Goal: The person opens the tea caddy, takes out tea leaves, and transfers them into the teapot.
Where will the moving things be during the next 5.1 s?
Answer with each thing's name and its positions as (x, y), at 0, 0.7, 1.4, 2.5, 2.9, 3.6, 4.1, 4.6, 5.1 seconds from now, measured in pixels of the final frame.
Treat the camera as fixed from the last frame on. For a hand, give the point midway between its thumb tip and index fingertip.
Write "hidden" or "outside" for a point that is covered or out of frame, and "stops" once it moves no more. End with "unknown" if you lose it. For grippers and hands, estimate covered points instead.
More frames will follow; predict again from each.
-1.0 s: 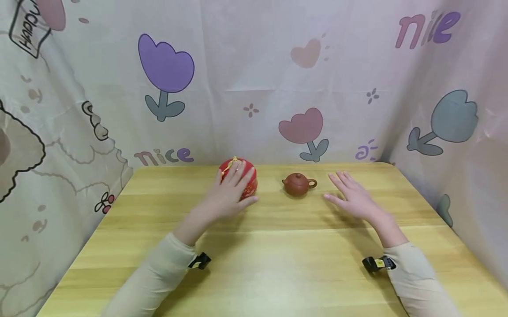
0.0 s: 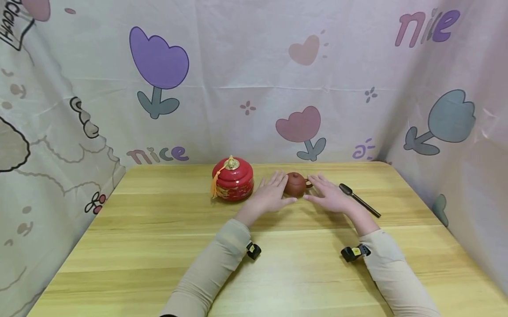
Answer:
brown clay teapot: (295, 187) (293, 193) (290, 210) (287, 224) stops
brown clay teapot lid: (295, 178) (293, 184) (290, 200) (288, 214) (289, 214) (291, 214) (294, 210) (306, 201) (321, 208)
left hand: (288, 187) (284, 197) (281, 217) (276, 222) (282, 215) stops
right hand: (303, 186) (301, 196) (302, 216) (295, 215) (289, 214) (285, 217) (293, 209) (306, 201) (323, 207)

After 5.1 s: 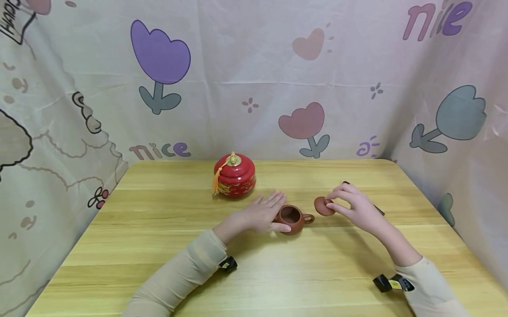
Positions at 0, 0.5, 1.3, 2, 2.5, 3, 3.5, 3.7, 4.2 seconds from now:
brown clay teapot lid: (324, 206) (328, 216) (326, 222) (326, 223) (326, 223) (326, 223) (326, 223) (326, 223) hidden
right hand: (325, 205) (328, 216) (324, 222) (327, 215) (320, 199) (297, 188) (271, 175) (262, 169) (246, 164)

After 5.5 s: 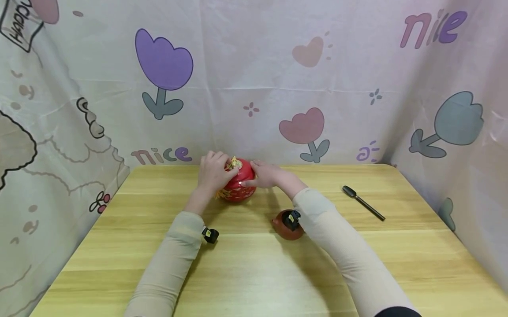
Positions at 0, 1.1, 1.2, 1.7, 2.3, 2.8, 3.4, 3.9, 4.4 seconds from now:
red tea caddy lid with gold knob and tassel: (236, 167) (227, 165) (224, 165) (206, 172) (196, 184) (197, 193) (194, 200) (192, 203) (191, 204)
left hand: (228, 167) (216, 161) (212, 161) (194, 169) (183, 180) (185, 189) (182, 195) (178, 200) (178, 200)

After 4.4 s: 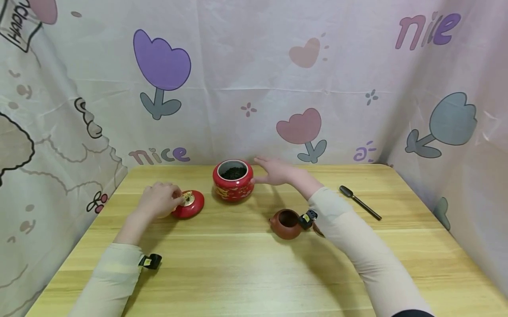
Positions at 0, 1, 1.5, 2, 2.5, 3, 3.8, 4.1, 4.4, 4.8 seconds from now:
black tea scoop: (360, 203) (360, 203) (360, 203) (360, 203) (360, 203) (360, 203) (359, 202) (358, 198) (357, 197) (354, 193)
left hand: (175, 199) (204, 172) (219, 169) (223, 170) (224, 171) unknown
right hand: (247, 170) (293, 167) (327, 173) (357, 183) (367, 190) (367, 202) (373, 216) (373, 209) (374, 204) (371, 198)

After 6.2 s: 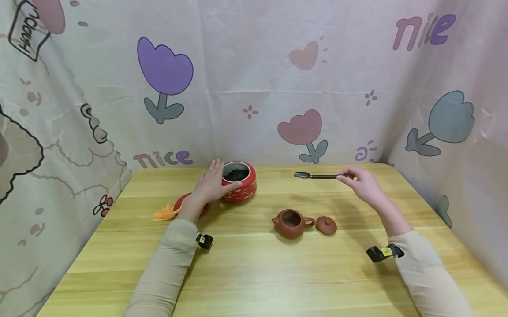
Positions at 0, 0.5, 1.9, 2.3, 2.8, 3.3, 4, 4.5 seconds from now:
black tea scoop: (320, 176) (303, 164) (255, 165) (249, 163) (248, 169) (249, 170) (252, 170) (256, 169)
right hand: (335, 177) (319, 164) (264, 160) (255, 160) (248, 169) (248, 173) (260, 168) (269, 166)

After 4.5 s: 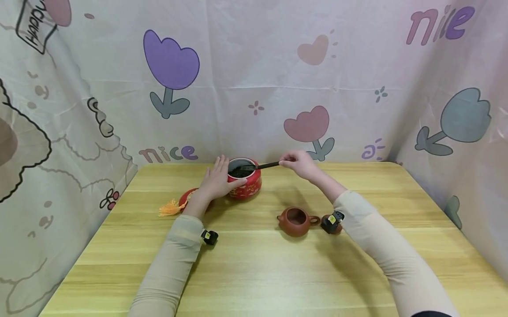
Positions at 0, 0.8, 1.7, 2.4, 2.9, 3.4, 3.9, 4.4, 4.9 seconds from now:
black tea scoop: (262, 166) (277, 165) (308, 170) (323, 183) (323, 192) (322, 199) stops
right hand: (275, 163) (291, 164) (328, 170) (345, 185) (345, 192) (341, 197) (340, 198) stops

